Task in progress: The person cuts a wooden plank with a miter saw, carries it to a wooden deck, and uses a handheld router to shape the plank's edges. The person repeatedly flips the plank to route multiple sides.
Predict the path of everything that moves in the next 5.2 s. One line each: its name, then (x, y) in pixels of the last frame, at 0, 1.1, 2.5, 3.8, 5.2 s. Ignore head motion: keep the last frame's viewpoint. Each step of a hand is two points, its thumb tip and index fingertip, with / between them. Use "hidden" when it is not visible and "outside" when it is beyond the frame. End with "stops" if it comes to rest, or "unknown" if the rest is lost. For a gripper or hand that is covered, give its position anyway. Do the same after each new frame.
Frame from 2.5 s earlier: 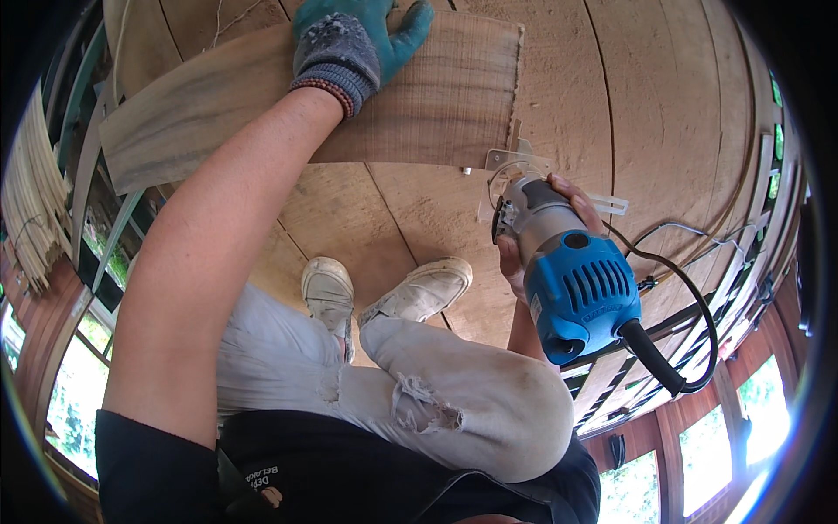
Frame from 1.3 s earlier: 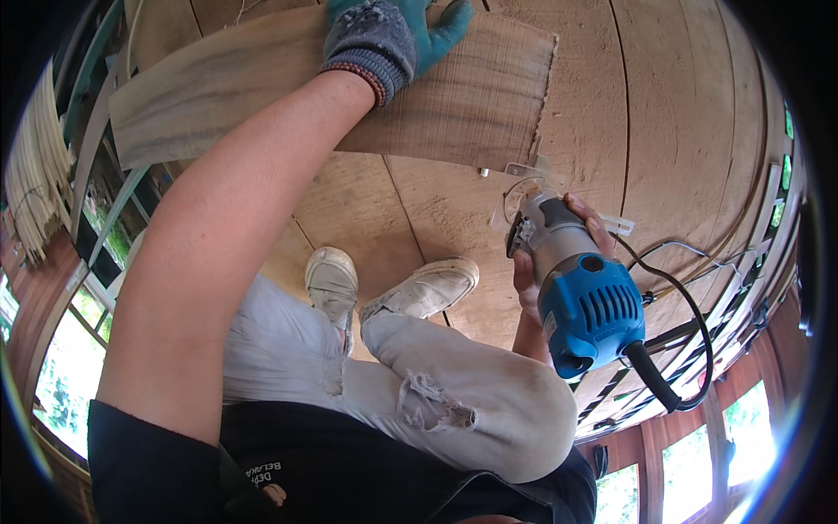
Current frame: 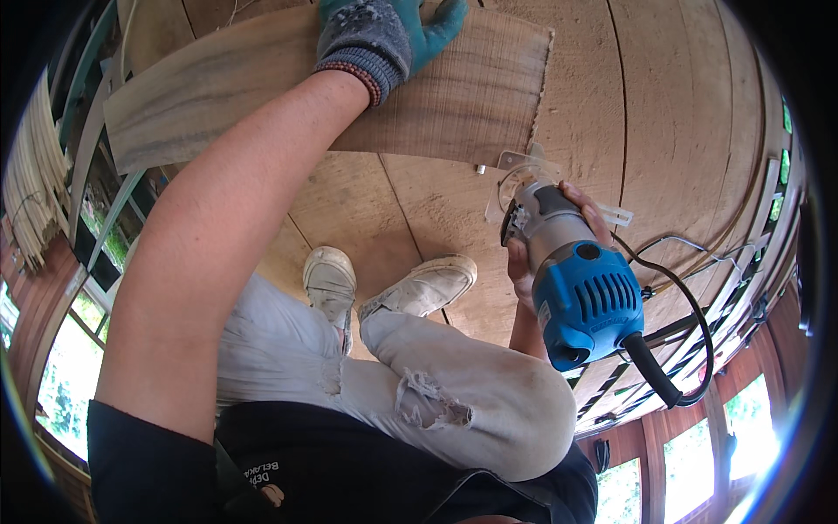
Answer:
blue and silver handheld router: (571, 272) (585, 243) (626, 174) (695, 90) (611, 309)
wide thin wooden plank: (338, 89) (342, 87) (342, 91) (325, 86) outside
left hand: (456, 5)/(408, 15) (455, 10)/(411, 19) (459, 26)/(412, 27) (453, 16)/(413, 21) (226, 25)/outside
right hand: (505, 245)/(592, 205) (509, 213)/(605, 173) (531, 134)/(614, 100) (622, 38)/(663, 36) (582, 289)/(639, 276)

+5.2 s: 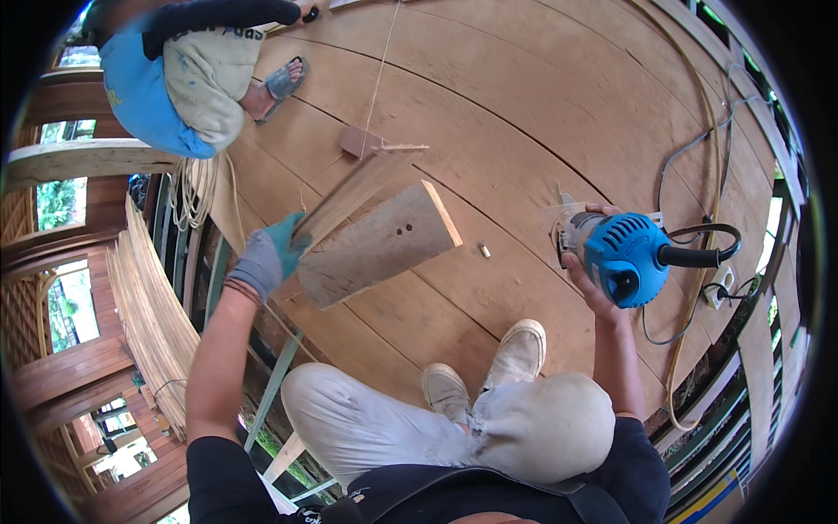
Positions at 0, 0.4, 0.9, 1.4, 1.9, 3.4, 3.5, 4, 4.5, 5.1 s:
blue and silver handheld router: (608, 252) (608, 244) (599, 248) (569, 248) (538, 247) (537, 248) (534, 247) (531, 256) (532, 256) (528, 248)
wide thin wooden plank: (338, 210) (348, 237) (383, 235) (376, 248) (378, 245) stops
left hand: (306, 239)/(297, 214) (316, 244)/(314, 226) (364, 214)/(355, 191) (416, 183)/(388, 178) stops
right hand: (563, 258)/(604, 209) (559, 253)/(598, 203) (546, 262)/(581, 201) (522, 269)/(547, 206) (492, 269)/(518, 207) (495, 265)/(518, 207) (493, 266)/(517, 207) (491, 275)/(515, 213) (493, 276)/(517, 214) (488, 268)/(511, 208)

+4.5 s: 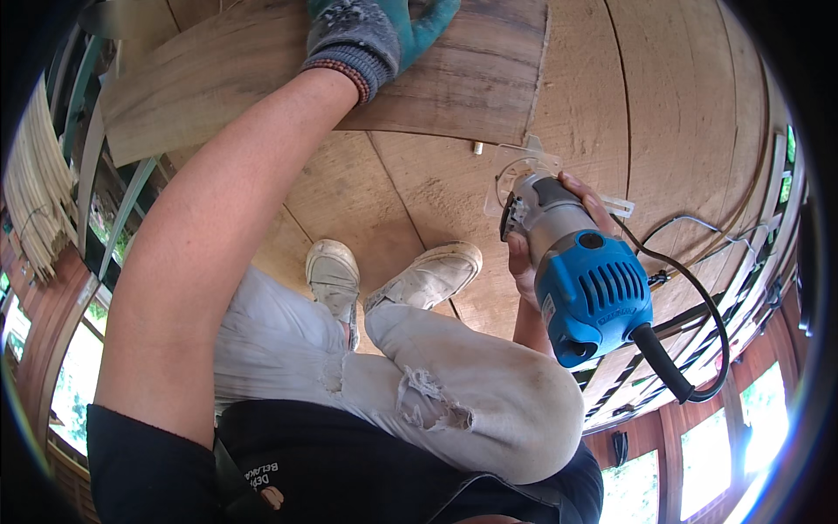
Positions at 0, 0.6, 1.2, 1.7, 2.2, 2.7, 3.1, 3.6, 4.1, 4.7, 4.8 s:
blue and silver handheld router: (576, 266) (581, 256) (588, 242) (594, 227) (599, 214) (607, 198) (624, 161) (641, 126) (652, 93) (653, 60) (655, 54)
wide thin wooden plank: (335, 68) (334, 69) (333, 70) (333, 69) (333, 70) (333, 68) (332, 66) (320, 64) (312, 65) (307, 71) (303, 73)
left hand: outside (447, 0)/outside (449, 3)/outside (447, 5)/outside (447, 8)/outside (447, 12)/outside stops
right hand: (504, 236)/(591, 193) (506, 222)/(593, 181) (508, 207)/(596, 165) (514, 191)/(598, 148) (515, 177)/(602, 137) (518, 162)/(602, 119) (532, 120)/(609, 86) (551, 80)/(615, 56) (556, 49)/(622, 27) (558, 19)/(609, 8) (562, 12)/(605, 6)

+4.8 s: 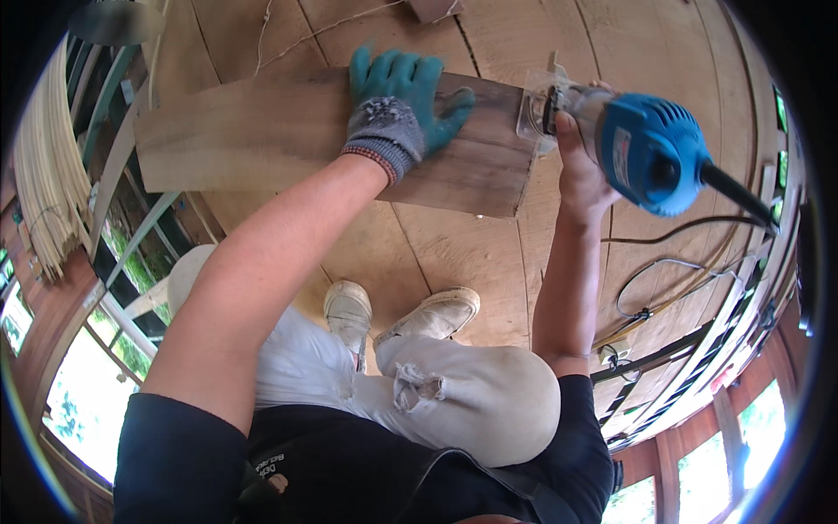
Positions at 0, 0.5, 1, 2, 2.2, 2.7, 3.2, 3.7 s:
blue and silver handheld router: (628, 141) (656, 290) (629, 377) (662, 299) (685, 300) (675, 267) (663, 241) (643, 190)
wide thin wooden plank: (338, 138) (345, 129) (325, 122) (350, 127) stops
left hand: (465, 95)/(432, 72) (452, 89)/(425, 58) (443, 77)/(425, 47) (650, 355)/(698, 357) (551, 107)/(556, 55) (429, 42)/(404, 56) (431, 45)/(406, 59) (433, 47)/(405, 64)
right hand: (555, 109)/(592, 98) (613, 256)/(663, 239) (581, 362)/(629, 342) (639, 277)/(680, 265) (669, 278)/(683, 267) (698, 280)/(689, 255) (689, 251)/(671, 223) (667, 182)/(640, 173)

